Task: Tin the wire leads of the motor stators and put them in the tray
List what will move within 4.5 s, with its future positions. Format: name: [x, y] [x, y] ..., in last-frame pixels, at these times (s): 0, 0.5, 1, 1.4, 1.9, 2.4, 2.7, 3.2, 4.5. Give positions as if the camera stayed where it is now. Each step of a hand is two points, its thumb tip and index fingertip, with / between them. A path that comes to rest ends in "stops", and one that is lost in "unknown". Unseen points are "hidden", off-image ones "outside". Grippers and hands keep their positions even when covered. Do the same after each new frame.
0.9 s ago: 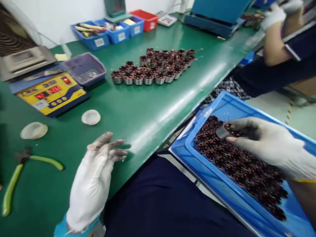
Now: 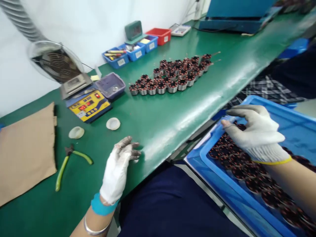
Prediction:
copper-wound motor stator: [172, 87] [171, 88] [111, 159] [111, 160] [114, 164] [104, 168] [104, 168] [107, 156] [109, 157]
left hand: [132, 144]/[130, 139] [134, 141]/[134, 138] [110, 137]/[131, 144] [114, 139]/[129, 150] [125, 138]/[131, 152] [117, 135]/[129, 140] [116, 133]/[134, 140] [113, 133]/[124, 142] [100, 134]/[110, 144]
right hand: [221, 120]/[226, 111] [169, 93]/[173, 88] [129, 155]/[126, 130] [125, 141]/[133, 137] [130, 138]/[134, 140] [116, 146]/[119, 147] [115, 145]/[116, 149] [124, 136]/[130, 131] [120, 145]/[120, 149]

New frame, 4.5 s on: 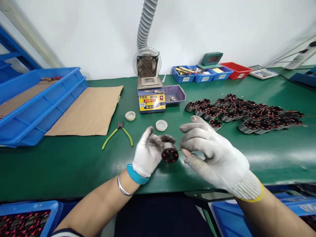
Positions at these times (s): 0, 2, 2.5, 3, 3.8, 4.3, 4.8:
copper-wound motor stator: [170, 153] [178, 165] [175, 160] [167, 143] [175, 129] [179, 119] [177, 109]
left hand: [157, 128]/[164, 142] [174, 143]/[176, 149] [178, 142]/[185, 155] [163, 139]/[162, 129] [189, 153]/[184, 156] [196, 170]/[190, 165] unknown
right hand: [183, 150]/[183, 153] [180, 156]/[180, 159] [200, 139]/[202, 145] [163, 152]/[164, 135] [171, 129]/[174, 123] [172, 121]/[176, 115] [172, 113]/[172, 102]

